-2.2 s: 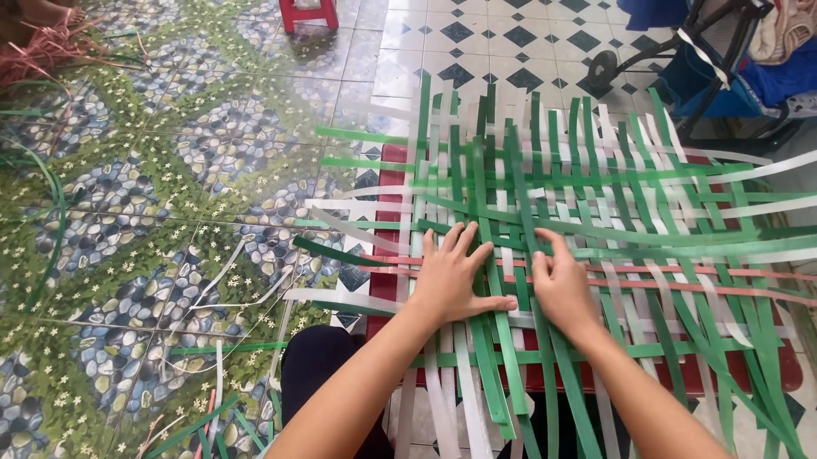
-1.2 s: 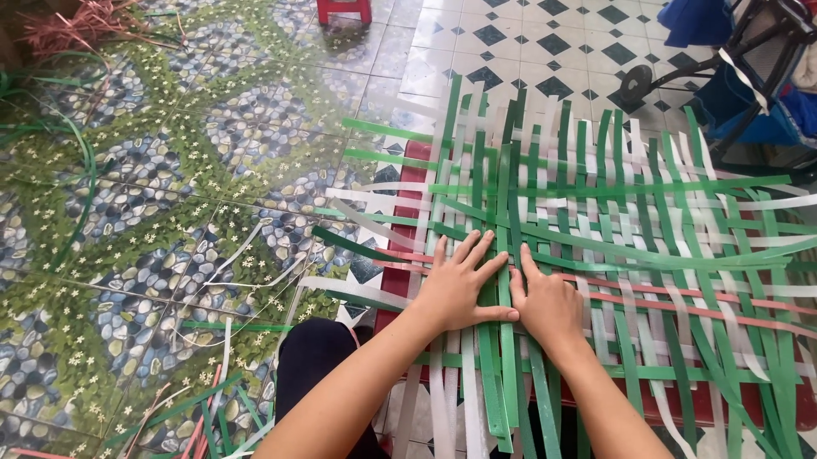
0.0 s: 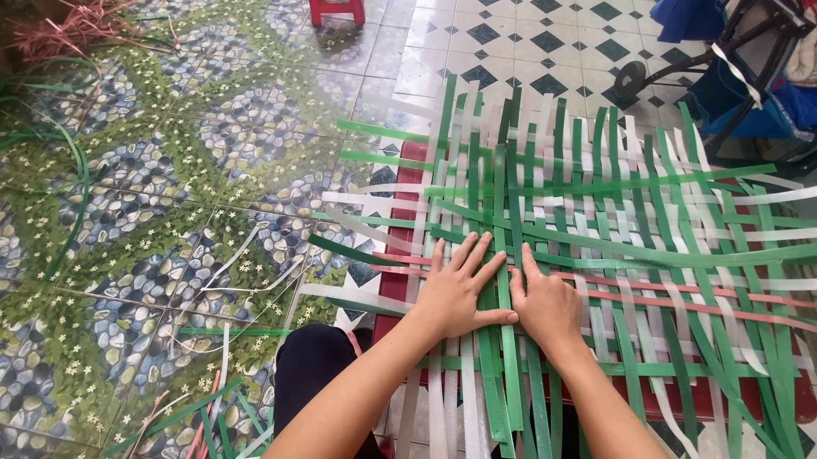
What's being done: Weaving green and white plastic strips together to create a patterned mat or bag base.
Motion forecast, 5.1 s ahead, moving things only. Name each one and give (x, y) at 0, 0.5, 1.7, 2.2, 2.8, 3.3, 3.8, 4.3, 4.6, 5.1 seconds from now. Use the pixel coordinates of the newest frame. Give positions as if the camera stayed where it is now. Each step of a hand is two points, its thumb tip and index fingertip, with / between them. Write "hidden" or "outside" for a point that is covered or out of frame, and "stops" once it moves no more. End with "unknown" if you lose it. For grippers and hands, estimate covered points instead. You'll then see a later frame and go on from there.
dark green plastic strip: (520, 274) (519, 275) (537, 260) hidden hidden hidden hidden hidden hidden hidden
left hand: (517, 321)/(503, 255) (516, 322)/(503, 256) (514, 321)/(503, 254) (515, 298)/(499, 227) (507, 292)/(490, 248) (510, 298)/(478, 262) (479, 299)/(479, 266) (469, 303)/(508, 277) (488, 312)/(502, 266) (504, 436)/(469, 360)
right hand: (513, 275)/(520, 248) (512, 275)/(519, 250) (526, 247)/(533, 238) (767, 179)/(775, 196) (640, 275)/(684, 310) (621, 255)/(674, 289) (614, 242)/(668, 262) (632, 249)/(700, 262) (635, 256)/(698, 278) (640, 258)/(701, 289)

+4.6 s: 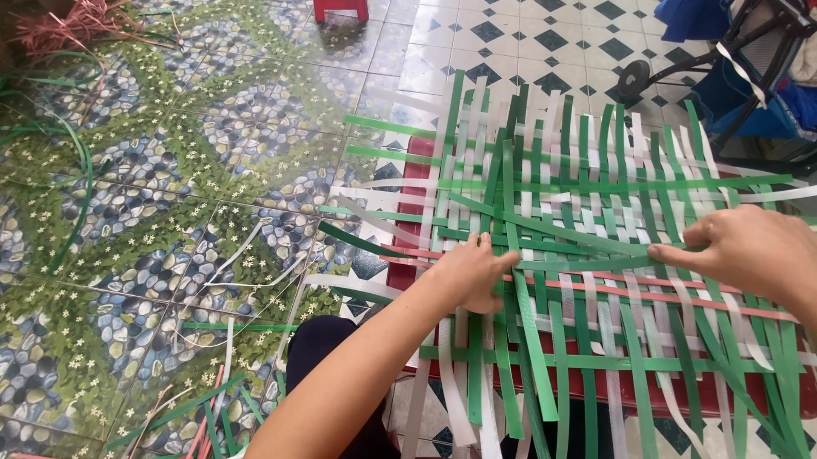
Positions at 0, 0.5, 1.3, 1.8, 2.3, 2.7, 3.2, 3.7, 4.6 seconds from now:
long dark green plastic strip: (636, 261) (641, 265) (640, 267) (634, 272) (633, 294) (645, 314) (633, 328) (629, 328) (633, 318)
left hand: (499, 307)/(513, 262) (521, 428)/(483, 354) (529, 330)/(527, 296) (504, 308)/(508, 299) (503, 386)/(512, 288) (471, 337)/(506, 301) (476, 309)/(499, 283) (488, 295)/(485, 263) (480, 297)/(476, 270)
right hand: (648, 252)/(712, 274) (653, 254)/(715, 285) (652, 257)/(710, 287) (633, 266)/(695, 291) (604, 304)/(622, 288) (540, 274)/(553, 276) (504, 261)/(534, 279) (504, 265)/(535, 280) (523, 261)/(541, 282)

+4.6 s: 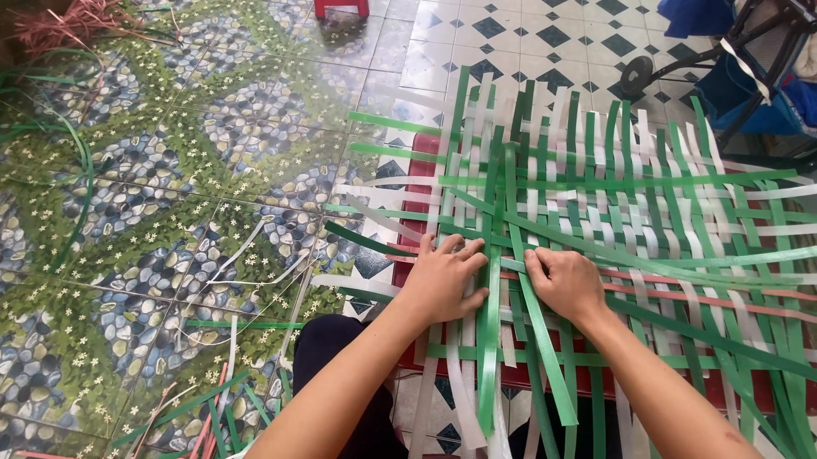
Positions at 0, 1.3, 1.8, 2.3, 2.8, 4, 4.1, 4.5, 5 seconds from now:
long dark green plastic strip: (638, 314) (637, 291) (649, 305) (650, 292) (645, 280) hidden hidden hidden hidden
left hand: (485, 293)/(480, 266) (482, 301)/(486, 241) (488, 284)/(489, 257) (499, 288)/(495, 218) (501, 286)/(496, 223) (500, 286)/(492, 204) (505, 284)/(496, 200) (507, 285)/(495, 187) (506, 281)/(496, 198)
right hand: (527, 258)/(545, 278) (508, 239)/(520, 237) (562, 291)/(552, 273) (554, 278)/(542, 269) (537, 266)/(523, 254) (503, 239)/(527, 164) (502, 239)/(519, 175) (509, 222)/(522, 183) (540, 210)/(549, 171)

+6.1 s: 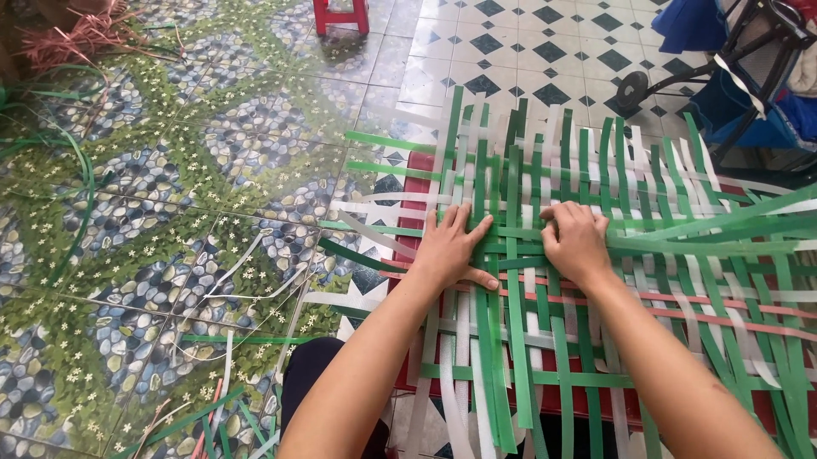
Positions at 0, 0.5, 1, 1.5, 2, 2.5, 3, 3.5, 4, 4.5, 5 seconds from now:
long dark green plastic strip: hidden hidden hidden hidden hidden hidden hidden hidden (626, 329) (634, 324) (643, 318)
small lattice of interwoven green strips: (503, 236) (497, 223) (497, 219) (500, 247) (498, 244) (494, 239) (501, 236) (508, 226) (529, 227) (524, 243) (530, 247)
left hand: (499, 292)/(489, 220) (491, 269)/(481, 201) (490, 268)/(484, 200) (490, 295)/(481, 214) (485, 282)/(479, 217) (483, 263)/(478, 218) (482, 256)/(480, 212) (488, 245)/(506, 170) (499, 245)/(533, 159) (492, 266)/(519, 182) (500, 270)/(535, 192)
right hand: (549, 227)/(542, 219) (538, 207)/(539, 206) (544, 191)/(542, 192) (536, 226)/(537, 230) (495, 290)/(509, 225) (498, 264)/(509, 226) (502, 257)/(520, 226) (514, 231)/(541, 228) (531, 280)/(566, 233) (531, 284)/(560, 254) (554, 279)/(555, 255)

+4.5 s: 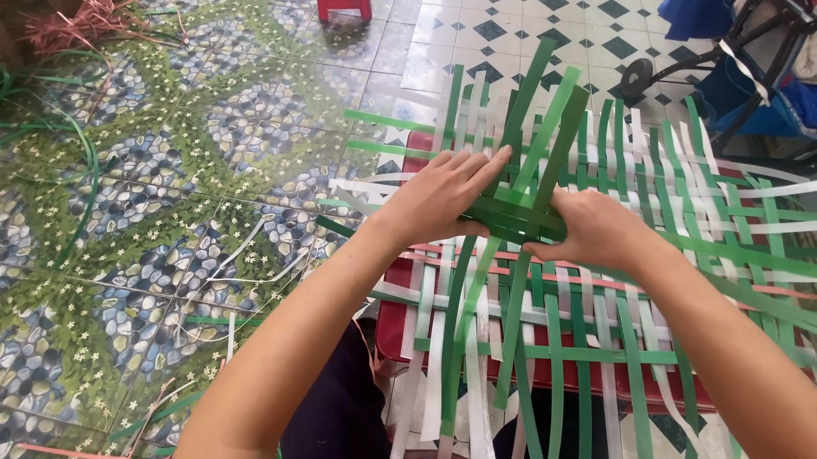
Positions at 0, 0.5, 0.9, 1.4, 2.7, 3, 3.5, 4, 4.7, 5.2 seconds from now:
long dark green plastic strip: (621, 289) (629, 283) (636, 278) (629, 281) (619, 310) (608, 304) (599, 298) (625, 232) (607, 255) (603, 270)
small lattice of interwoven green strips: (517, 214) (522, 216) (521, 212) (519, 209) (531, 205) (526, 201) (515, 199) (533, 120) (535, 178) (510, 192)
left hand: (486, 237)/(512, 151) (493, 240)/(526, 160) (496, 238)/(483, 140) (480, 219)/(499, 244) (514, 203)/(487, 268) (510, 195)/(534, 205) (495, 188)/(514, 194) (509, 107)/(535, 96) (519, 157)/(534, 161) (493, 175)/(498, 191)
right hand: (523, 255)/(552, 226) (544, 248)/(547, 226) (546, 240)/(555, 240) (543, 237)/(569, 244) (554, 193)/(606, 222) (550, 177)/(591, 219) (547, 166)/(553, 172) (603, 35)/(613, 61) (573, 120)/(577, 121) (590, 134)/(595, 128)

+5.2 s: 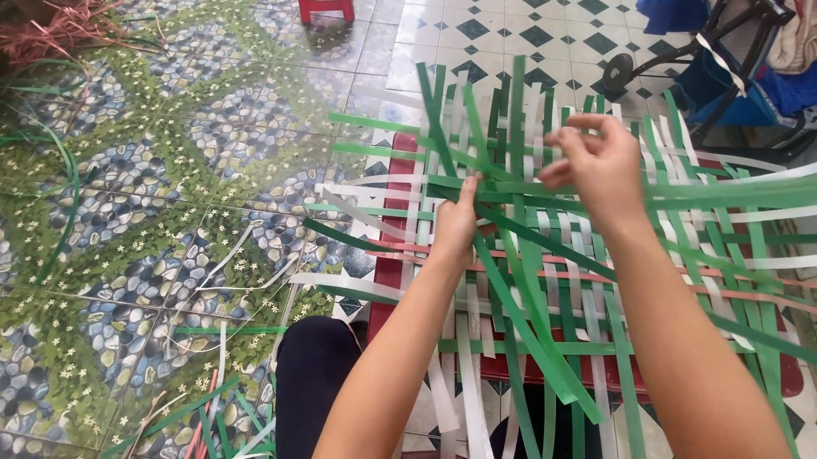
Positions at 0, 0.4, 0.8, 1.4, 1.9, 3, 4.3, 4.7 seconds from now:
long dark green plastic strip: (587, 264) (604, 245) (634, 259) (629, 257) (619, 280) (611, 271) (621, 280) (605, 279)
small lattice of interwoven green strips: (494, 190) (482, 185) (517, 200) (513, 216) (503, 234) (484, 237) stops
left hand: (475, 174)/(482, 189) (453, 172)/(472, 175) (493, 180)/(512, 189) (496, 202)/(501, 233) (485, 220)/(485, 265) (445, 230)/(436, 226) (472, 267)/(475, 238) (465, 252)/(475, 243)
right hand: (568, 130)/(573, 124) (553, 268)/(548, 268) (569, 213)/(557, 211) (542, 217)/(540, 236) (532, 238)/(531, 255) (512, 238)/(512, 252) (573, 263)/(553, 274) (550, 251)/(541, 232)

